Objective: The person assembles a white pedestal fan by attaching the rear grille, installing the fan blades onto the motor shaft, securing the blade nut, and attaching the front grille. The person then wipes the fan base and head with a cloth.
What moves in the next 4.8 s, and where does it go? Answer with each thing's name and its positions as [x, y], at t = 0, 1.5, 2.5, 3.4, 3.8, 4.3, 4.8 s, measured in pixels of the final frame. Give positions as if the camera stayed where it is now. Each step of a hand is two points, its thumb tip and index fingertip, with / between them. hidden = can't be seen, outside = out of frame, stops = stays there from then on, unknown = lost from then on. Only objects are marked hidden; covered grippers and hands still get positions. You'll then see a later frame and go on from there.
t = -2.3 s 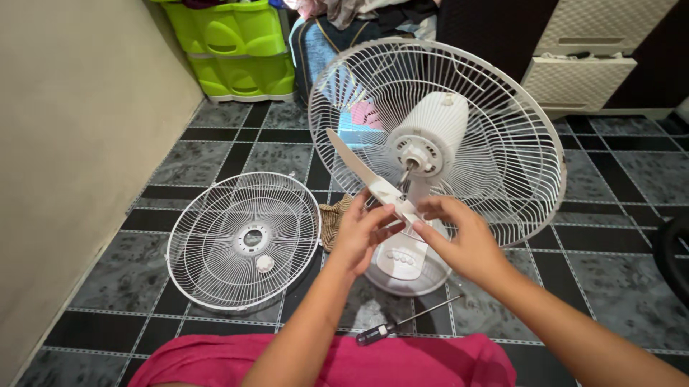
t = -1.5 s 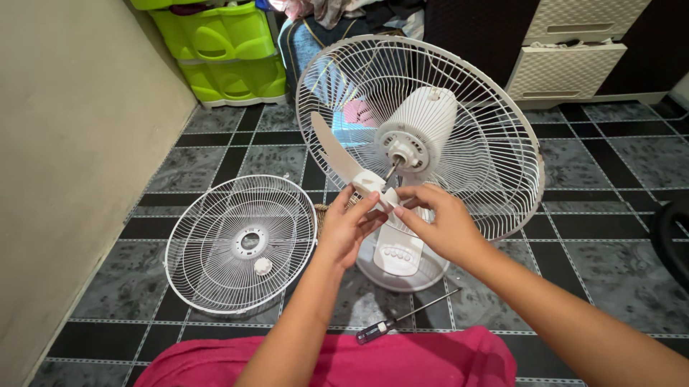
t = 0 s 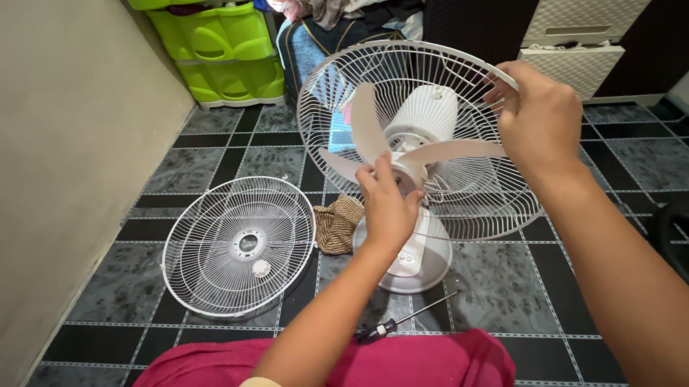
pale pink fan blade assembly: [403, 172] [375, 173] [441, 173] [403, 184] [399, 187] stops
white fan body with rear grille: [415, 142] [402, 154] [456, 140] [435, 148] stops
left hand: [421, 194]/[383, 158] [376, 172]/[374, 164] [449, 204]/[430, 152] [406, 220]/[396, 170] [375, 226]/[376, 186] [277, 261]/[277, 247] [263, 277]/[259, 261]
right hand: [510, 88]/[497, 79] [440, 115]/[433, 90] [570, 95]/[578, 100] [411, 195]/[398, 177] [416, 214]/[409, 191] [414, 207]/[402, 184] [420, 209]/[403, 188]

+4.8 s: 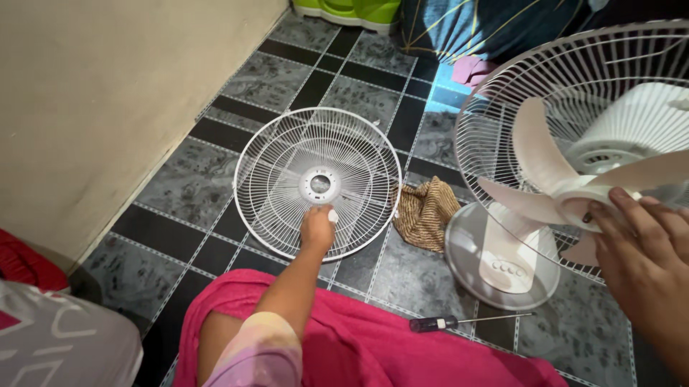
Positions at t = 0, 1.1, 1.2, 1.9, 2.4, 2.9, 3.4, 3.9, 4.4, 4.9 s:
pale pink fan blade assembly: [586, 199] [605, 201] [607, 202] [628, 208] [622, 198] [658, 216] [627, 209] [623, 207] [629, 207] [652, 220]
white plastic blade nut: [332, 216] [583, 220] [581, 220] [593, 217] [601, 216] [606, 222] [609, 222] [605, 223] [610, 216] [639, 239]
left hand: [332, 222]/[332, 205] [597, 229]/[570, 221] [590, 224]/[569, 221] [612, 233]/[578, 211] [616, 232]/[581, 212] [624, 239]/[587, 215] [615, 250]/[624, 226] [598, 241]/[583, 216] [600, 254]/[633, 249] [637, 252]/[575, 178]
right hand: [606, 240]/[599, 208] [613, 242]/[625, 212] [613, 242]/[626, 211] [649, 247]/[629, 203] [653, 249]/[672, 201] outside [687, 249]/[672, 213] [685, 246]/[667, 213] outside/[675, 216] outside

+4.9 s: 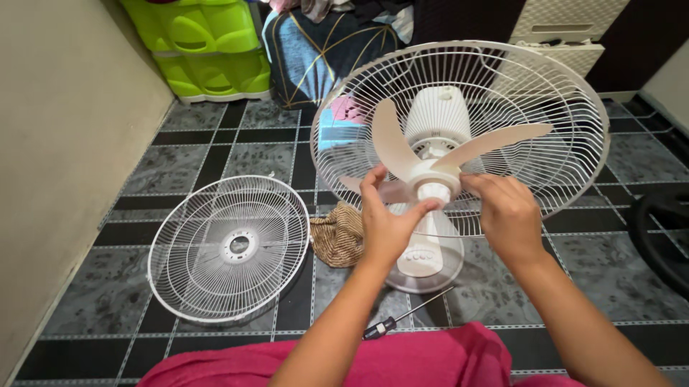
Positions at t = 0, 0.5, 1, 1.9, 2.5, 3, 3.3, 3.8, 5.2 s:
pale pink fan blade assembly: [434, 178] [449, 176] [455, 181] [454, 183] [455, 185] [452, 186] [455, 186] [451, 183] [446, 181]
white plastic blade nut: [434, 195] [449, 190] [458, 197] [454, 199] [455, 200] [451, 203] [457, 202] [453, 199] [449, 196]
left hand: [435, 204]/[381, 168] [458, 198]/[404, 167] [423, 177]/[410, 180] [441, 193]/[409, 171] [439, 199]/[416, 177] [441, 201]/[414, 179] [430, 197]/[416, 181] [405, 172]/[402, 164] [445, 206]/[432, 199]
right hand: [483, 190]/[467, 178] [449, 210]/[461, 179] [471, 197]/[446, 209] [474, 192]/[455, 213] [473, 196]/[450, 211] [471, 199]/[451, 206] [450, 208]/[470, 202] [443, 210]/[470, 199] [464, 217]/[499, 186]

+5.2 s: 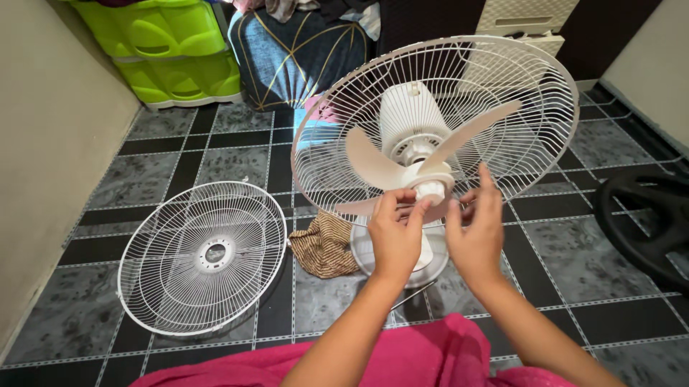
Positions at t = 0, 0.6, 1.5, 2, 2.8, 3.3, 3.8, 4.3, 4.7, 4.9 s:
right hand: [446, 212]/[478, 179] [449, 211]/[466, 168] [425, 231]/[428, 218] [436, 215]/[445, 186] [432, 204]/[454, 157] [416, 235]/[433, 234] [436, 210]/[442, 170] [423, 234]/[435, 225] [438, 211]/[448, 167] [438, 212]/[444, 163]

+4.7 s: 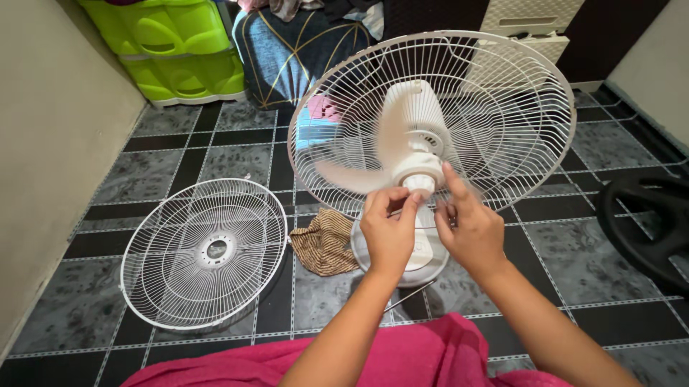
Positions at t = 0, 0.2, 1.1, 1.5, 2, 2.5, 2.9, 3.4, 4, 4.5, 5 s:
left hand: [416, 195]/[407, 192] [416, 196]/[407, 193] [414, 194]/[405, 192] [414, 195]/[406, 193] [413, 195]/[403, 193] [411, 193]/[402, 191] [409, 194]/[402, 192] [408, 192]/[400, 191] [410, 190]/[402, 188] [409, 190]/[401, 188] [427, 186]/[394, 185]
right hand: [438, 208]/[448, 164] [437, 209]/[444, 159] [438, 216]/[450, 166] [441, 208]/[449, 177] [421, 263]/[418, 239] [433, 209]/[429, 185] [430, 199]/[413, 164] [421, 204]/[394, 158] [432, 232]/[434, 224] [426, 186]/[422, 154] [442, 168]/[447, 166]

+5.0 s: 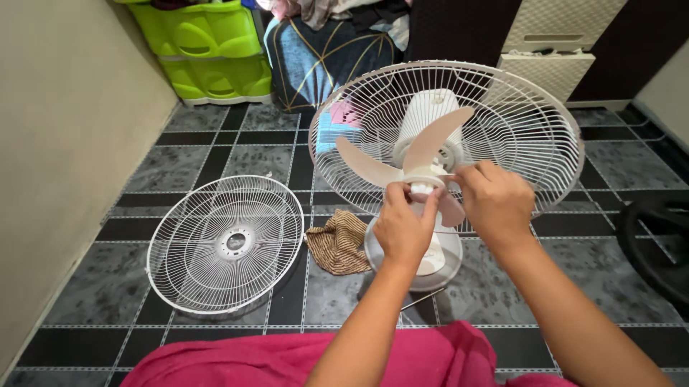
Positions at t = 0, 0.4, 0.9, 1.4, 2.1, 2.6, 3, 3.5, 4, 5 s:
white plastic blade nut: [421, 191] [423, 196] [425, 191] [421, 189] [420, 194] [411, 189] [403, 184] stops
white wire front grille: [227, 244] [227, 244] [227, 244] [227, 244] [227, 244] [227, 244] [227, 244] [218, 249] [208, 242] [313, 254]
left hand: [439, 194]/[407, 191] [410, 185]/[421, 197] [411, 185]/[420, 199] [431, 188]/[412, 204] [425, 200]/[416, 210] [349, 232]/[347, 220] [280, 272]/[280, 262] [251, 290]/[250, 284] [223, 291]/[230, 287] [218, 185]/[223, 191]
right hand: [455, 178]/[459, 176] [450, 178]/[456, 177] [460, 178]/[461, 177] [461, 180]/[459, 178] [457, 186]/[462, 176] [380, 226]/[364, 213] [298, 269]/[284, 258] [274, 292]/[254, 276] [259, 268]/[257, 266] [390, 180]/[379, 189]

